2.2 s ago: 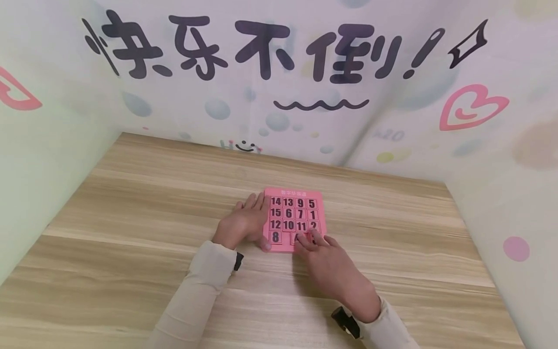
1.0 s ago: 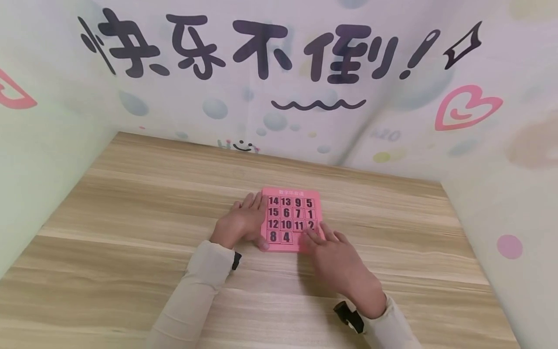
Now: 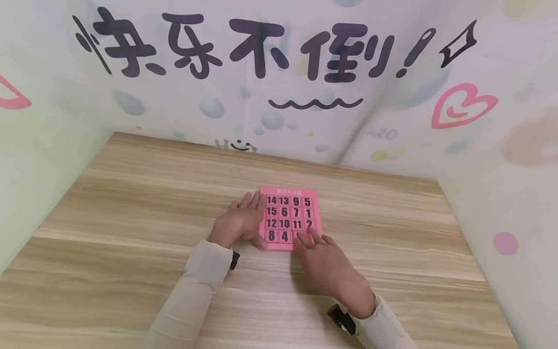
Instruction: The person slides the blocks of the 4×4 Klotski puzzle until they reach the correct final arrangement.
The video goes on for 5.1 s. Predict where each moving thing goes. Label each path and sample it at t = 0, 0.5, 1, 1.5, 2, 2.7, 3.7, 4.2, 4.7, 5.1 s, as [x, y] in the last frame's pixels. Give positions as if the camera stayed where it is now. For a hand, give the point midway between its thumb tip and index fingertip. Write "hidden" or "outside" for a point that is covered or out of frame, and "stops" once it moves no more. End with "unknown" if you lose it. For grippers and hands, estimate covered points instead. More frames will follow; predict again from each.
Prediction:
pink number 2 tile: [309, 225] [309, 225] [309, 225] [309, 226] [310, 233] [311, 238] hidden hidden hidden hidden
pink number 1 tile: [308, 213] [308, 213] [308, 213] [308, 213] [308, 213] [308, 213] [309, 215] [309, 220] [309, 223] [309, 225]
right hand: [298, 247] [298, 241] [302, 235] [303, 236] [303, 239] [304, 245] [304, 229] [305, 233] [304, 236] [304, 239]

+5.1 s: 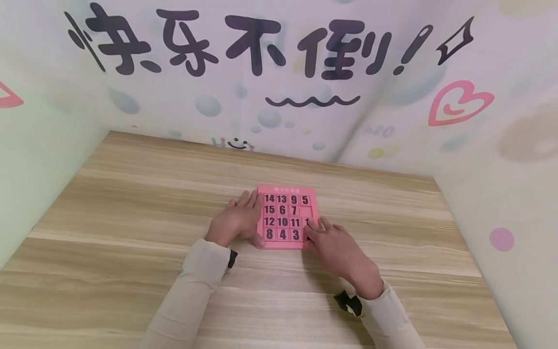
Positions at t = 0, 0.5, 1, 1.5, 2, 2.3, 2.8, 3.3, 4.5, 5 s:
pink number 5 tile: [305, 200] [305, 200] [304, 200] [305, 205] [306, 211] [306, 212] hidden hidden hidden [307, 212]
pink number 9 tile: [294, 200] [294, 200] [294, 200] [294, 200] [294, 200] [294, 200] [294, 200] [296, 201] [302, 201] [306, 202]
right hand: [301, 238] [304, 224] [300, 212] [299, 216] [300, 221] [301, 223] [288, 212] [290, 212] [298, 211] [301, 212]

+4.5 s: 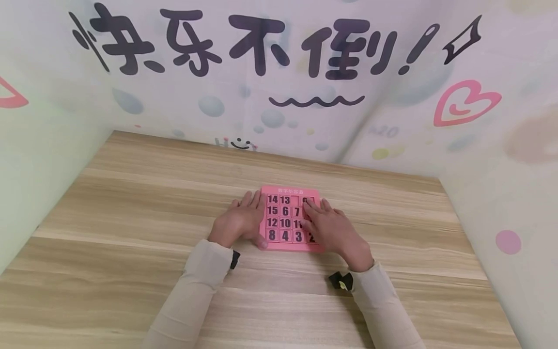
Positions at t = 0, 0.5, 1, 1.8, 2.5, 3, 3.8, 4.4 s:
pink number 13 tile: [285, 200] [285, 200] [285, 200] [287, 200] [293, 200] stops
right hand: [301, 212] [304, 213] [285, 209] [282, 210] [288, 210] [292, 209] [268, 210] [281, 209]

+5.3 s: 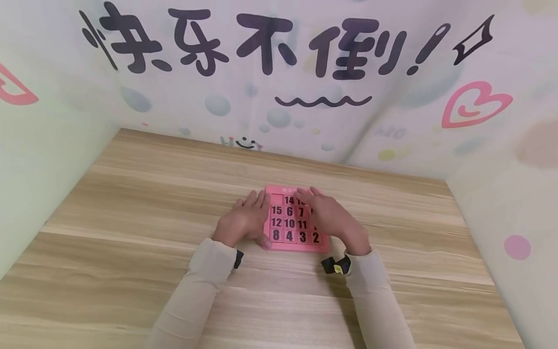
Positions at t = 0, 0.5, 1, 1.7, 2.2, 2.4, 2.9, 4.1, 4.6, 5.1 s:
pink number 15 tile: [276, 210] [277, 210] [276, 206] [277, 199] stops
pink number 12 tile: [276, 222] [276, 222] [276, 222] [276, 222] [276, 222] [276, 221] [276, 214] stops
right hand: [302, 201] [281, 218] [282, 218] [281, 211] [282, 228] [283, 233] [281, 228] [280, 243] [279, 244] [277, 236]

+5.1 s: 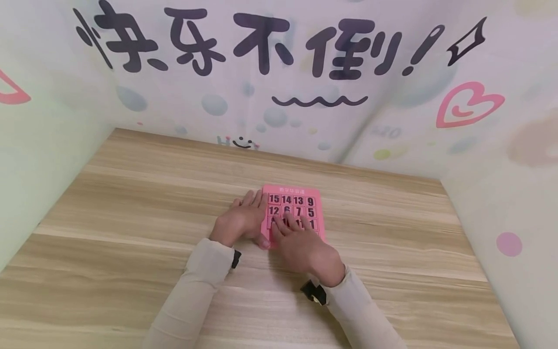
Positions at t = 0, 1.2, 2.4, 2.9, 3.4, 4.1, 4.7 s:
pink number 4 tile: hidden [285, 236] [274, 235] stops
pink number 3 tile: hidden [300, 236] hidden [300, 236] [294, 236] [287, 235] [287, 235]
right hand: [274, 235] [293, 249] [287, 247] [304, 250] [296, 250] [293, 248] [310, 246]

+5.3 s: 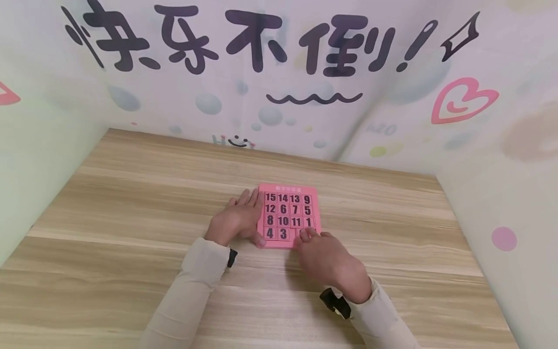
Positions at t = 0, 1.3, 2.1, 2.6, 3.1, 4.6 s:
pink number 1 tile: [309, 222] [308, 223] [309, 223] [309, 233] [309, 234] hidden
right hand: [299, 246] [304, 233] [305, 230] [305, 237] [306, 240] [305, 226]

